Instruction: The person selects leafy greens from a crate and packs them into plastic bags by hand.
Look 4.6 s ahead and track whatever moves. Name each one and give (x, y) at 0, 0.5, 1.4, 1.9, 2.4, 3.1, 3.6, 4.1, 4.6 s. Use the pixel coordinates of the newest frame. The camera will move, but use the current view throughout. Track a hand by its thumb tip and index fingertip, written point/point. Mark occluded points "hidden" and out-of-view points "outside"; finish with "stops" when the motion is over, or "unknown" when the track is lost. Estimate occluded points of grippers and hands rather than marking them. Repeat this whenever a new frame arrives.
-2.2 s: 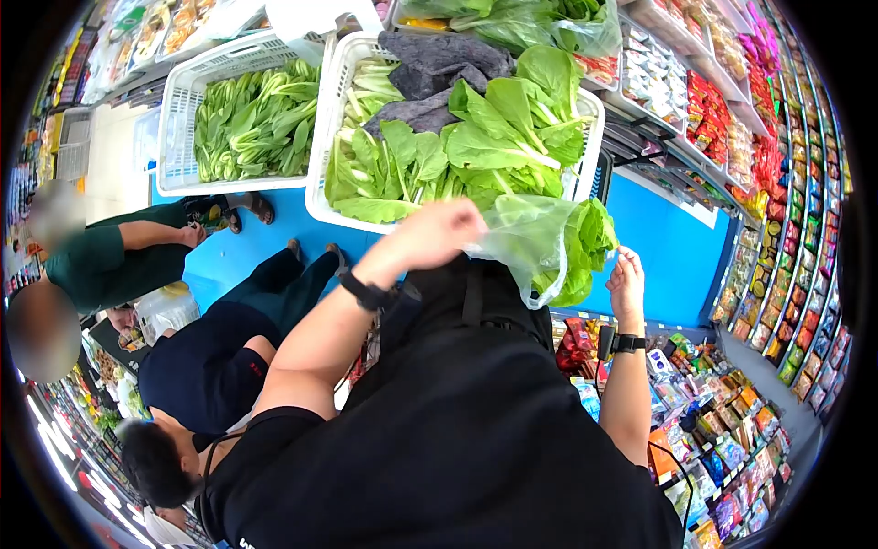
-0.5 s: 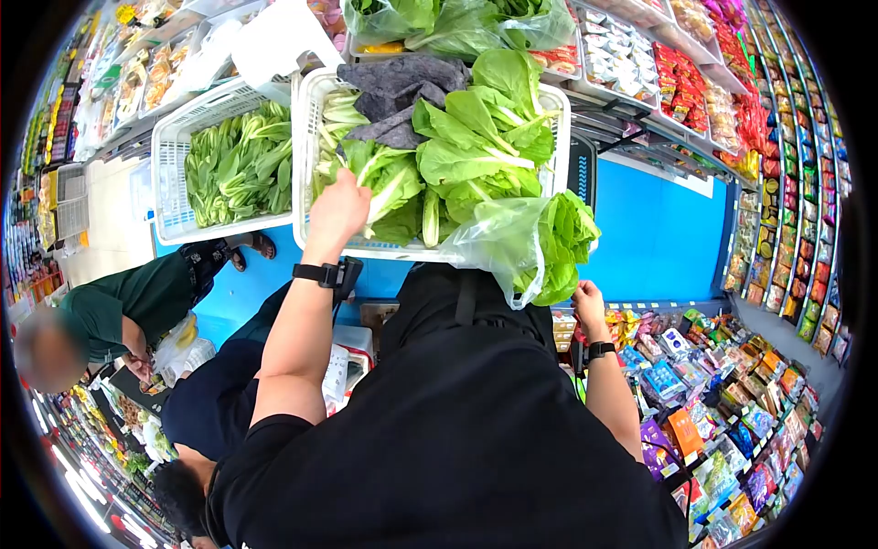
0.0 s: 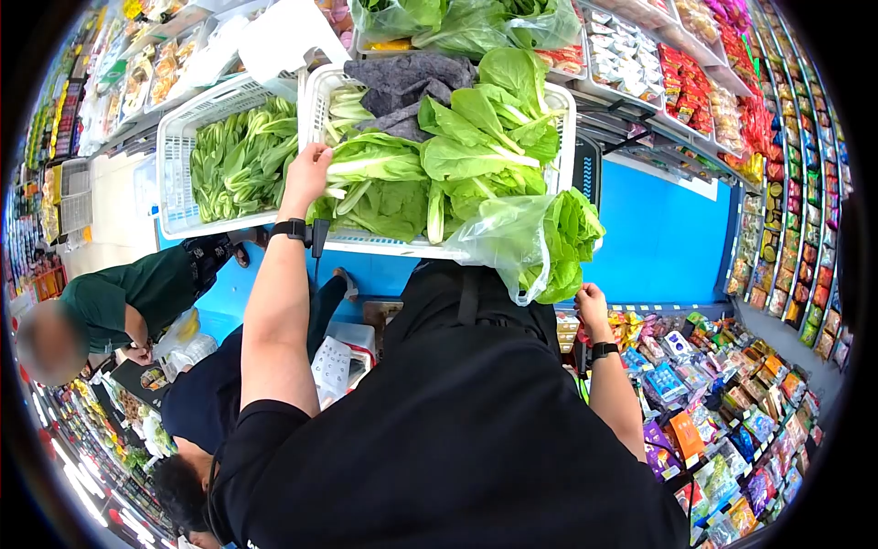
bok choy with slender stalks: (373, 159) (379, 151) (359, 118) (334, 145) stops
large long-leaved bok choy: (436, 206) (436, 206) (436, 206) (436, 206) (436, 206) (436, 206) (434, 198) (427, 164) (556, 131)
left hand: (331, 148)/(326, 146) (356, 158)/(344, 133) (308, 150)/(325, 158) (332, 194)/(317, 187) (332, 193)/(335, 189) (423, 169)/(413, 171) (431, 223)/(413, 222) (387, 238)/(390, 248) (499, 237)/(478, 200)
right hand: (577, 285)/(575, 286) (576, 283)/(573, 284) (574, 281)/(570, 283) (571, 280)/(568, 277) (569, 281)/(566, 281) (572, 287)/(570, 290) (578, 279)/(576, 282) (634, 220)/(637, 206) (504, 188)/(494, 159)

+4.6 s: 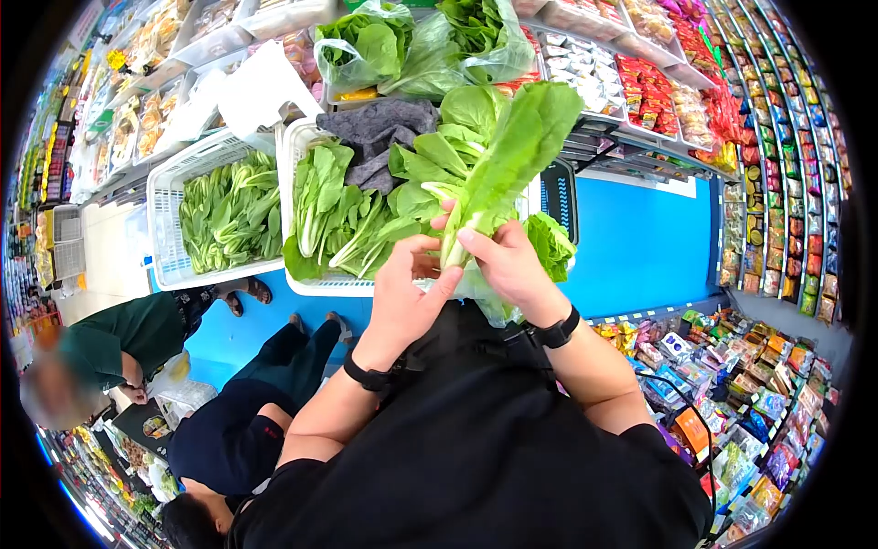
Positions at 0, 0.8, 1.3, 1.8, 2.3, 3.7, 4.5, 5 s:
large long-leaved bok choy: (505, 167) (423, 184) (424, 181) (437, 174) (453, 177) (449, 185) (452, 199) (444, 177)
left hand: (463, 272)/(440, 241) (440, 270)/(427, 254) (442, 286)/(428, 271) (443, 285)/(429, 270) (443, 281)/(429, 270) (437, 288)/(425, 277) (425, 284)/(412, 271) (441, 291)/(432, 276)
right hand: (461, 227)/(452, 201) (446, 256)/(457, 225) (454, 253)/(464, 238) (475, 231)/(482, 216) (508, 188)/(524, 163) (470, 227)/(502, 174) (512, 221)/(514, 228) (520, 226)/(508, 174)

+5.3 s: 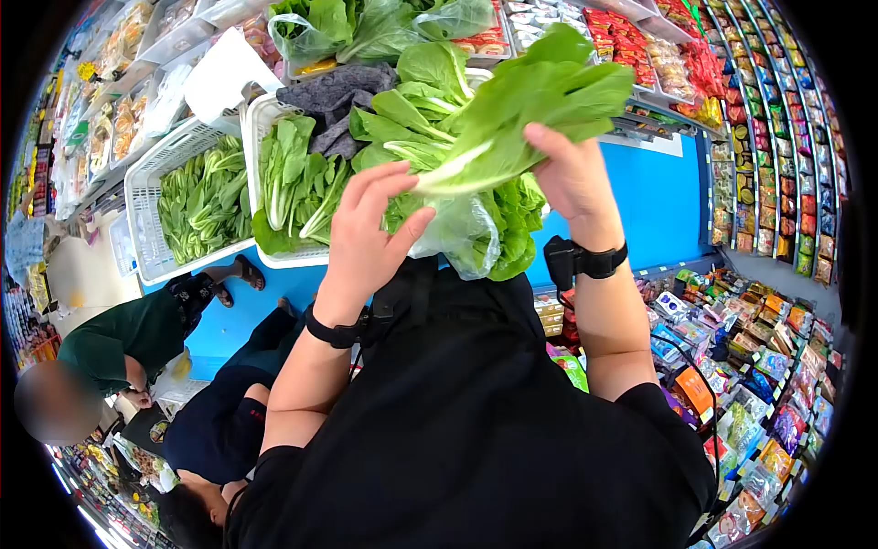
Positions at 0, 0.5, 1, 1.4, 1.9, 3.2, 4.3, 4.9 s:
clear plastic bag of greens: (483, 231) (518, 219) (557, 230) (549, 224) (534, 229) (480, 222) (478, 200) (479, 190)
large long-leaved bok choy: (528, 117) (632, 165) (611, 186) (556, 206) (541, 214) hidden hidden hidden
left hand: (426, 199)/(410, 186) (478, 237)/(460, 197) (502, 242)/(485, 207) (494, 239)/(477, 210) (483, 242)/(470, 213) (415, 260)/(411, 236) (489, 255)/(480, 236) (312, 238)/(302, 229)
right hand: (528, 126)/(529, 84) (628, 177)/(639, 149) (602, 207)/(599, 171) (563, 234)/(569, 152) (556, 216)/(552, 197) (538, 202)/(535, 198) (525, 134)/(525, 139) (537, 124)/(538, 128)

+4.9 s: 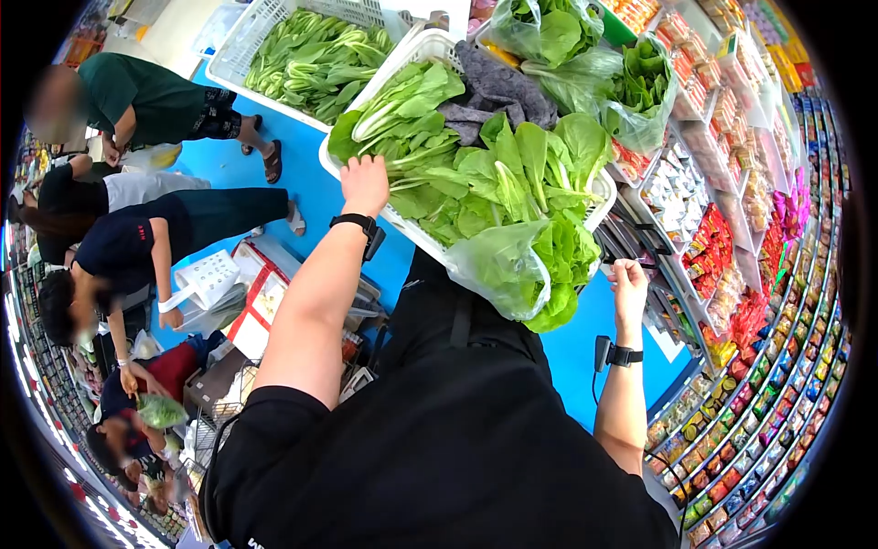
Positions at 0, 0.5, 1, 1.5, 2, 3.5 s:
loose-leaved bok choy: (418, 163) (424, 162) (410, 135) (577, 248) (626, 281) (651, 292)
left hand: (376, 174)/(376, 160) (384, 174)/(381, 170) (347, 189)/(370, 190) (539, 318)/(541, 293) (571, 355)/(576, 335) (555, 316)/(543, 298)
right hand: (618, 259)/(615, 262) (623, 267)/(620, 270) (629, 293)/(630, 290) (567, 339)/(571, 302) (603, 334)/(597, 320) (637, 316)/(646, 295)

